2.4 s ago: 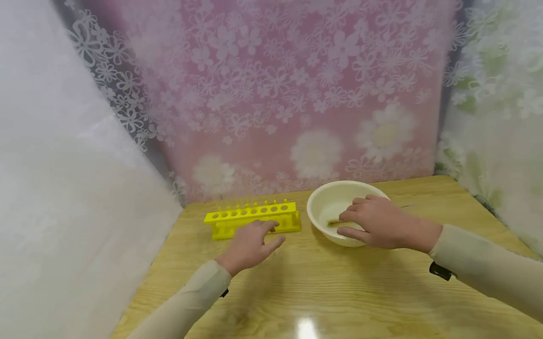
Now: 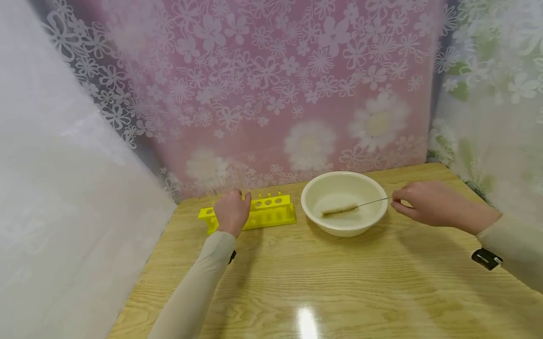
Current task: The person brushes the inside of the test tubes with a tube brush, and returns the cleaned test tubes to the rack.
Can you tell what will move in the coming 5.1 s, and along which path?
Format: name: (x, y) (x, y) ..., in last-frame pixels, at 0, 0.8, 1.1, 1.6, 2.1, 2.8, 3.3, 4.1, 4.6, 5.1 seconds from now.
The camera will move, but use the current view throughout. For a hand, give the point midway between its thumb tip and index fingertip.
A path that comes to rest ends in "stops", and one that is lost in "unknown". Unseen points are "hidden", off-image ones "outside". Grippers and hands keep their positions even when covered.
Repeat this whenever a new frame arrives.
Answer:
wire-handled tube brush: (362, 204) (362, 204) (362, 204) (363, 204) (363, 197) (370, 186) (374, 181) (373, 172) (373, 167) (374, 165)
clear glass test tube: (242, 194) (242, 194) (242, 194) (242, 194) (242, 195) (242, 191) (242, 180) (283, 190) (292, 193) (292, 198)
left hand: (252, 198) (251, 197) (251, 197) (253, 197) (252, 194) (252, 189) (253, 179) (294, 187) (303, 194) (305, 199)
right hand: (398, 209) (397, 197) (402, 199) (399, 197) (390, 186) (397, 168) (405, 161) (414, 151) (418, 145) (423, 143)

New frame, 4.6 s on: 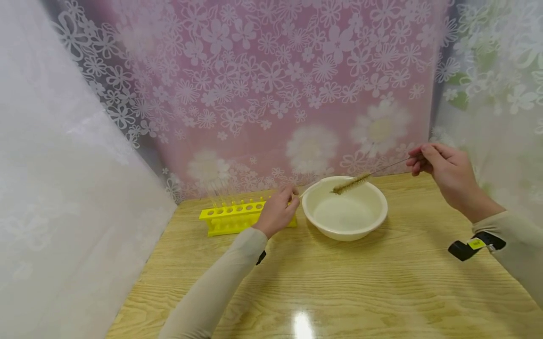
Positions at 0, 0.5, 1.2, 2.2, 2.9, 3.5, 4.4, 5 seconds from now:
wire-handled tube brush: (376, 171) (376, 170) (375, 175) (374, 180) (373, 179) (349, 190) (324, 196) (314, 200)
left hand: (305, 197) (307, 202) (308, 203) (311, 202) (315, 202) stops
right hand: (420, 152) (425, 149) (423, 155) (421, 162) (420, 167) (394, 176) (367, 184) (355, 190)

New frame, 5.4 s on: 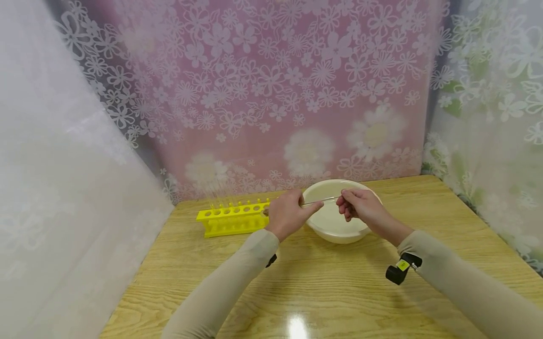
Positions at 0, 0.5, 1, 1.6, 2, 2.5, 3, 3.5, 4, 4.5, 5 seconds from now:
right hand: (345, 197) (342, 199) (348, 200) (355, 209) (357, 212) (359, 206) stops

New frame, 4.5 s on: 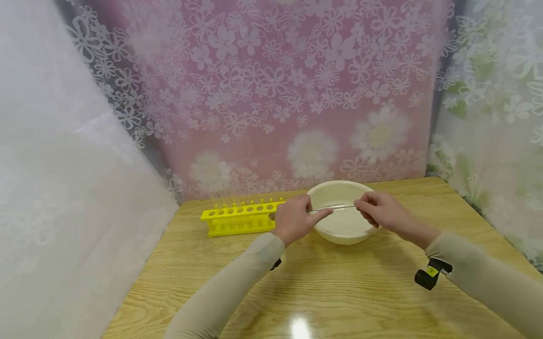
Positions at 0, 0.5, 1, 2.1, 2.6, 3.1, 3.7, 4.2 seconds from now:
right hand: (361, 208) (361, 208) (360, 218) (359, 210) (363, 213) (369, 219) (363, 213) (365, 215)

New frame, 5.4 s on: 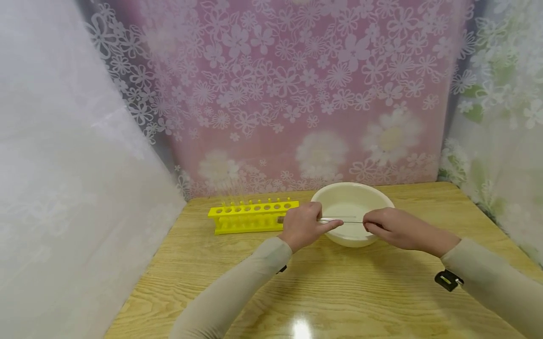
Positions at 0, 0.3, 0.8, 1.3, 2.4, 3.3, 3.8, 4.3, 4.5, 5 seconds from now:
wire-handled tube brush: (324, 221) (322, 223) (324, 222) (333, 223) (366, 221) (380, 215) (370, 213) (334, 219) (322, 219) (319, 219)
clear glass test tube: (317, 219) (315, 222) (315, 222) (319, 222) (313, 220) (308, 218) (304, 217) (313, 218) stops
left hand: (334, 223) (332, 225) (331, 225) (334, 226) (326, 223) (323, 221) (320, 219) (331, 222) stops
right hand: (370, 228) (367, 230) (369, 229) (378, 230) (409, 221) (427, 214) (415, 210) (378, 219) (365, 220) (369, 221)

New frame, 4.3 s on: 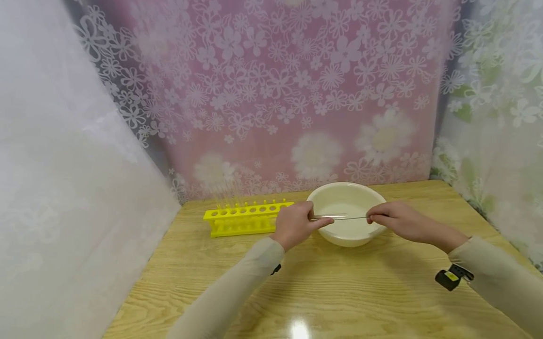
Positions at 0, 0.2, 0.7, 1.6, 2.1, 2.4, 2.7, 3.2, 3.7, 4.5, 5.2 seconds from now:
wire-handled tube brush: (329, 219) (317, 219) (315, 220) (356, 215) (366, 216) (370, 215) (368, 215) (362, 216) (359, 215) (346, 219) (314, 222)
clear glass test tube: (309, 218) (309, 218) (305, 219) (295, 223) (301, 223) (303, 222) (303, 221) (300, 222) (296, 222) (303, 222) (306, 222)
left hand: (326, 222) (326, 221) (322, 221) (309, 223) (316, 224) (318, 224) (318, 223) (316, 223) (312, 222) (318, 224) (324, 224)
right hand: (372, 218) (360, 220) (363, 220) (400, 211) (412, 211) (415, 209) (411, 208) (405, 208) (402, 210) (389, 213) (357, 220)

